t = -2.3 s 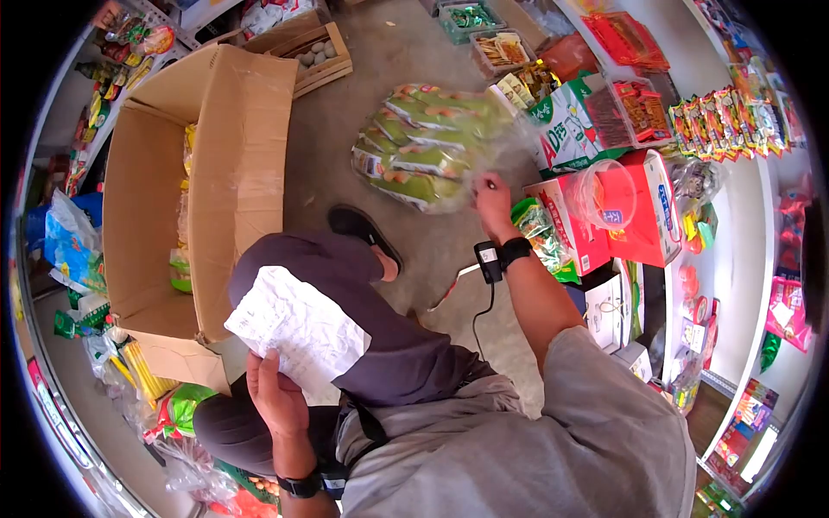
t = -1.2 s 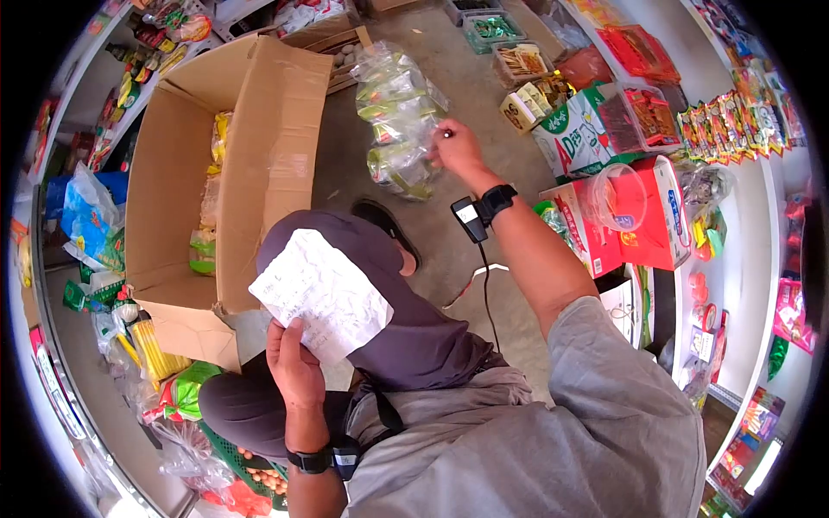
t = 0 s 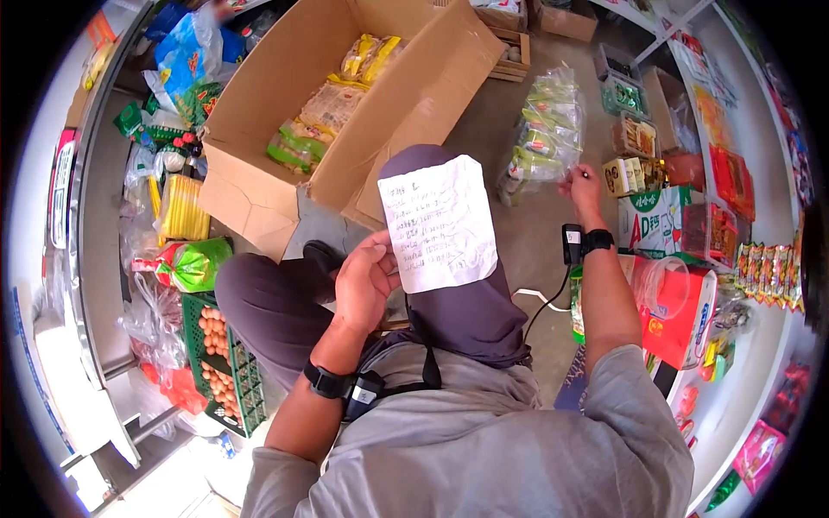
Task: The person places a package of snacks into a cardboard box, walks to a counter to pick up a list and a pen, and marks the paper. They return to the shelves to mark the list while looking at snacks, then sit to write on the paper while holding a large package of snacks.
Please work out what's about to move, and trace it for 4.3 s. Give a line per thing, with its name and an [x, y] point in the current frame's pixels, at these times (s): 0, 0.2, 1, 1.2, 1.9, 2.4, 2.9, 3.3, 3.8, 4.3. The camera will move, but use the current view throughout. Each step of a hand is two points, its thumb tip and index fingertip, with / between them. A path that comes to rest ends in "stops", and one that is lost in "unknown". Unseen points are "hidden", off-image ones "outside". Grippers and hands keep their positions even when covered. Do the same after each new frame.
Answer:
large clear bag of green snack packets: [547, 135] [545, 133] [550, 135] [553, 142] [579, 175] [578, 177] [577, 169] [591, 167] hidden [114, 314]
white handwritten paper list: [438, 224] [434, 227] [429, 228] [436, 227] [451, 223] [454, 222] [456, 223] [454, 249] stops
black pen: [583, 174] [584, 172] [589, 174] [594, 182] hidden hidden [617, 211] [648, 143] [519, 269] hidden
left hand: [378, 246]/[403, 233] [375, 253]/[402, 239] [370, 257]/[400, 243] [370, 259]/[399, 245] [373, 253]/[400, 243] [375, 254]/[400, 244] [374, 253]/[400, 245] [277, 222]/[300, 205] [235, 227]/[300, 174] [217, 378]/[245, 340]
right hand: [572, 166]/[568, 166] [573, 166]/[569, 165] [574, 169]/[573, 170] [582, 176]/[580, 176] [608, 222]/[609, 216] [610, 222]/[611, 218] [605, 199]/[605, 205] [634, 126]/[639, 136] unknown

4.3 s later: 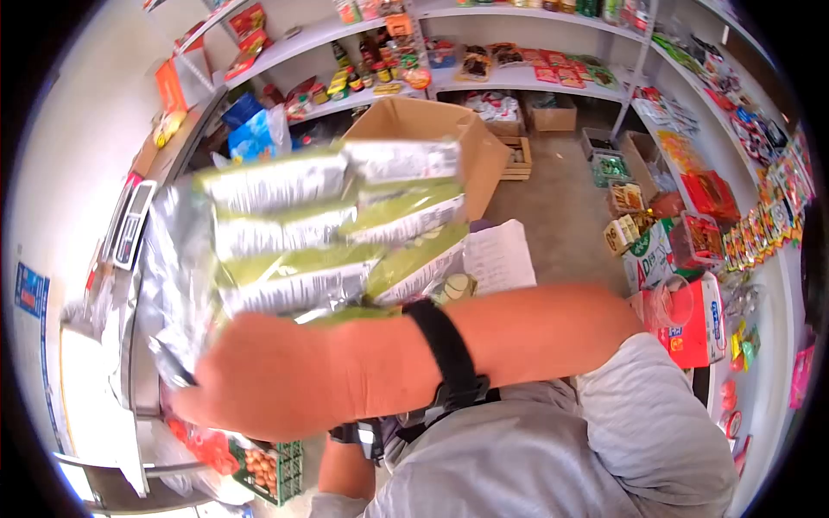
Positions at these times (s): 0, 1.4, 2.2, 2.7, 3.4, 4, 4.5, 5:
large clear bag of green snack packets: [317, 233] [346, 331] [359, 362] [363, 361] [348, 373] [307, 406] [305, 417] [355, 370]
white handwritten paper list: [500, 256] [500, 256] [500, 256] [500, 256] [500, 256] [500, 256] [512, 195] [509, 177]
black pen: [174, 361] [347, 394] [430, 284] [447, 309] [467, 289] [548, 247] [537, 243] [566, 168]
left hand: [339, 336]/[363, 315] [269, 398]/[274, 393] [263, 416]/[256, 415] [260, 420]/[257, 420] [269, 429]/[268, 421] [271, 418]/[262, 417] [272, 422]/[260, 420] [271, 410]/[275, 410]
right hand: [231, 407]/[230, 393] [332, 396]/[334, 381] [409, 295]/[411, 287] [431, 332]/[425, 309] [458, 300]/[454, 281] [538, 247]/[548, 243] [534, 244]/[537, 243] [544, 167]/[546, 158]

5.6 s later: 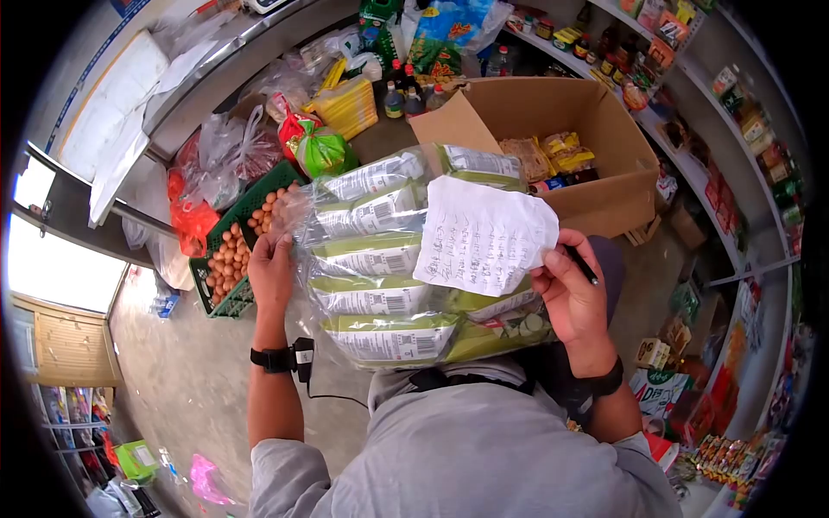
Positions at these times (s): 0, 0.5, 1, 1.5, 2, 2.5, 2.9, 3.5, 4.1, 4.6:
large clear bag of green snack packets: [395, 263] [391, 266] [429, 231] stops
white handwritten paper list: [484, 237] [459, 227] [505, 202] [476, 194] [489, 189] [482, 185] [486, 177] [489, 171] stops
black pen: [580, 264] [546, 263] [576, 252] [564, 228] [553, 208] [548, 200] [550, 192] [553, 189] [556, 186] hidden
left hand: [287, 237]/[288, 243] [281, 239]/[276, 237] [457, 260]/[458, 263] [442, 211]/[450, 207] [460, 217]/[467, 213] [453, 215]/[457, 214] [455, 225]/[454, 213] [451, 225]/[450, 217] stops
right hand: [550, 256]/[555, 237] [509, 256]/[524, 245] [542, 231]/[552, 228] [528, 207]/[529, 198] [522, 190]/[525, 203] [515, 183]/[518, 195] [519, 175]/[523, 189] unknown

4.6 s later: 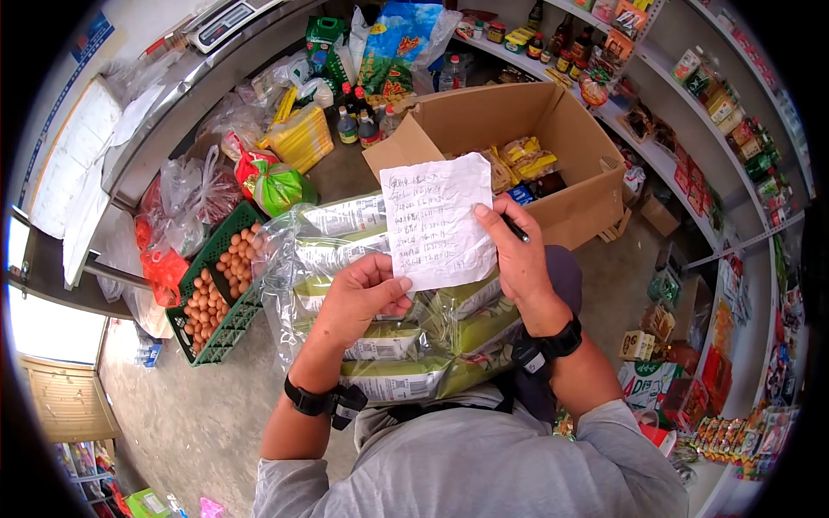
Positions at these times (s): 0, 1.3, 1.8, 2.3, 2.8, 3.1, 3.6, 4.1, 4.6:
large clear bag of green snack packets: [378, 300] [378, 300] [378, 300] [378, 300] [405, 288] [407, 289] [291, 281] [292, 278] [303, 237]
white handwritten paper list: [438, 221] [438, 224] [439, 223] [502, 195] [601, 216] [585, 219] [590, 217] [584, 219] [625, 194]
black pen: hidden [515, 229] [515, 230] [570, 216] [635, 255] [620, 252] [625, 252] [623, 254] [664, 238]
left hand: [405, 281]/[405, 274] [405, 281]/[406, 275] [405, 282]/[406, 276] [398, 298]/[399, 279] [274, 289]/[277, 289] [273, 288]/[279, 285] [42, 265]/[37, 250] [240, 249]/[243, 242] [259, 206]/[257, 202]

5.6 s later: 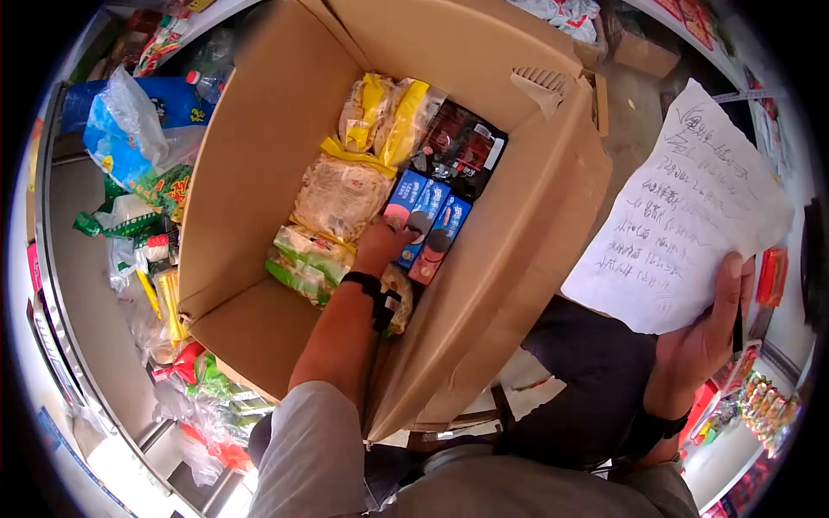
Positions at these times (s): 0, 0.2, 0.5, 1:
white handwritten paper list: [680, 220] [675, 210] [661, 212] [666, 216]
blue and pink cookie box: [404, 201] [405, 200] [404, 201] [417, 222]
left hand: [415, 234]/[386, 229] [414, 234]/[381, 217] [413, 234]/[388, 221] [428, 238]/[414, 211]

